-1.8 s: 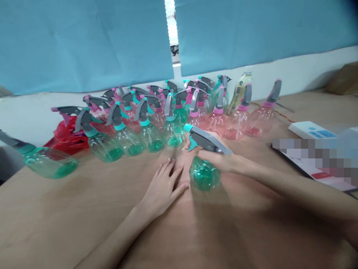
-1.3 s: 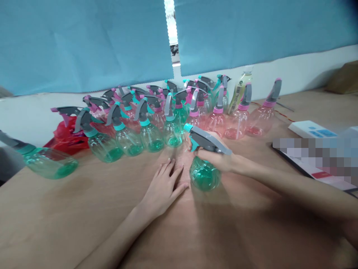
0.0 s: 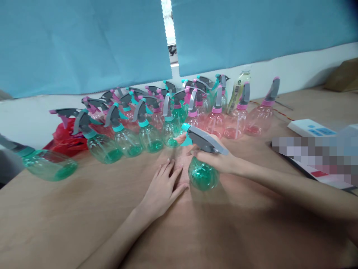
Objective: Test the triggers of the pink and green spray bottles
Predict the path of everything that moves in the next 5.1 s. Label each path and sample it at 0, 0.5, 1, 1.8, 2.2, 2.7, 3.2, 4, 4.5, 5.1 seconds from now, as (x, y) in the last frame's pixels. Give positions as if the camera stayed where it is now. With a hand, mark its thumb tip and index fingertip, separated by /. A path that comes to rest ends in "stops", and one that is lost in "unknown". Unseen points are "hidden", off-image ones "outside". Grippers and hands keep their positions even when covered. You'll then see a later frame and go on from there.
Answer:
right hand: (196, 156)/(180, 143) (197, 157)/(179, 144) (196, 156)/(182, 145) (197, 155)/(187, 149) (197, 155)/(180, 143) (197, 155)/(180, 141) (196, 154)/(185, 150) (197, 155)/(183, 145) (197, 155)/(184, 146) (198, 154)/(194, 151)

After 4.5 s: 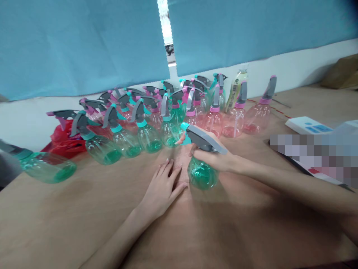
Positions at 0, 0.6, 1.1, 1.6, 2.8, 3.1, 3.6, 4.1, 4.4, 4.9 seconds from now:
green spray bottle with grey and teal trigger: (202, 161) (202, 160) (202, 160) (202, 160) (202, 160) (202, 160) (203, 160) (202, 160) (201, 160) (193, 161)
right hand: (195, 154)/(182, 146) (196, 154)/(193, 151) (196, 154)/(183, 147) (194, 153)/(194, 155) (195, 153)/(196, 154) (197, 154)/(191, 151) (195, 152)/(193, 151) (196, 154)/(182, 144) (193, 154)/(179, 140) (188, 152)/(174, 137)

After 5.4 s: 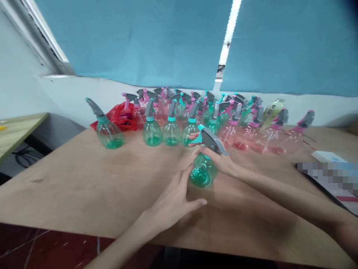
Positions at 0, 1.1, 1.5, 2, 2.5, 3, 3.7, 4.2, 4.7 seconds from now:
green spray bottle with grey and teal trigger: (204, 161) (130, 135) (130, 127) stops
green spray bottle with grey and teal trigger: (152, 128) (152, 128) (151, 129) (151, 132) (181, 162) (247, 166) (255, 160) (257, 159) (260, 159)
left hand: (204, 200)/(195, 163) (134, 140)/(124, 129) (134, 137)/(124, 126) (135, 140)/(126, 131) (187, 182)/(177, 153) (258, 194)/(238, 153) (241, 191)/(234, 155) (239, 190)/(232, 161) (237, 188)/(230, 164)
right hand: (197, 149)/(191, 135) (150, 128)/(155, 121) (143, 128)/(154, 122) (145, 132)/(152, 127) (181, 168)/(181, 158) (246, 156)/(245, 143) (252, 149)/(240, 137) (254, 149)/(248, 142) (256, 150)/(258, 148)

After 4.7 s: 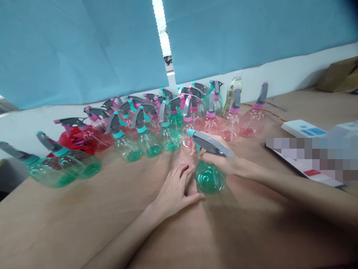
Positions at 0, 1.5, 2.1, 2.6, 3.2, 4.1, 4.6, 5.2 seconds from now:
right hand: (202, 157)/(201, 155) (200, 154)/(197, 155) (202, 154)/(201, 156) (201, 155)/(197, 156) (203, 155)/(198, 156) (201, 154)/(194, 148) (203, 154)/(199, 150) (204, 154)/(193, 147)

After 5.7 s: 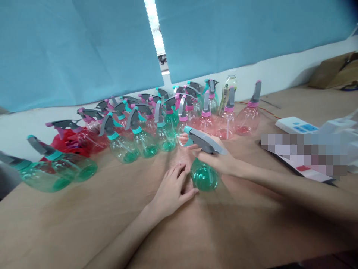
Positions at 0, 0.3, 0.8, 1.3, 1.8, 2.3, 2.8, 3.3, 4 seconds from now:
right hand: (199, 156)/(181, 143) (198, 155)/(188, 153) (197, 154)/(188, 150) (195, 155)/(185, 148) (199, 156)/(185, 148) (199, 156)/(188, 151) (197, 155)/(184, 146) (196, 155)/(193, 151) (199, 156)/(188, 149)

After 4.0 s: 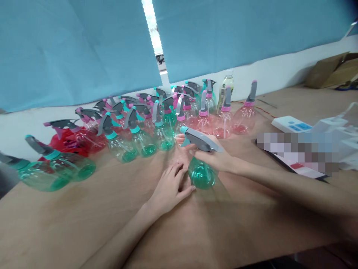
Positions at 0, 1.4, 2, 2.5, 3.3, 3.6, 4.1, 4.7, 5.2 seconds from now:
green spray bottle with grey and teal trigger: (202, 161) (198, 161) (195, 172) (196, 170) stops
left hand: (194, 188)/(190, 172) (195, 189)/(190, 173) (206, 201)/(193, 157) (207, 202)/(197, 161) (207, 206)/(194, 159) (208, 207)/(196, 162) (208, 203)/(195, 160) stops
right hand: (195, 154)/(185, 148) (189, 159)/(184, 157) (179, 171)/(174, 151) (190, 169)/(170, 150) (191, 167)/(184, 161) (192, 166)/(184, 160) (187, 171)/(172, 152) (189, 166)/(171, 148) (184, 166)/(169, 146)

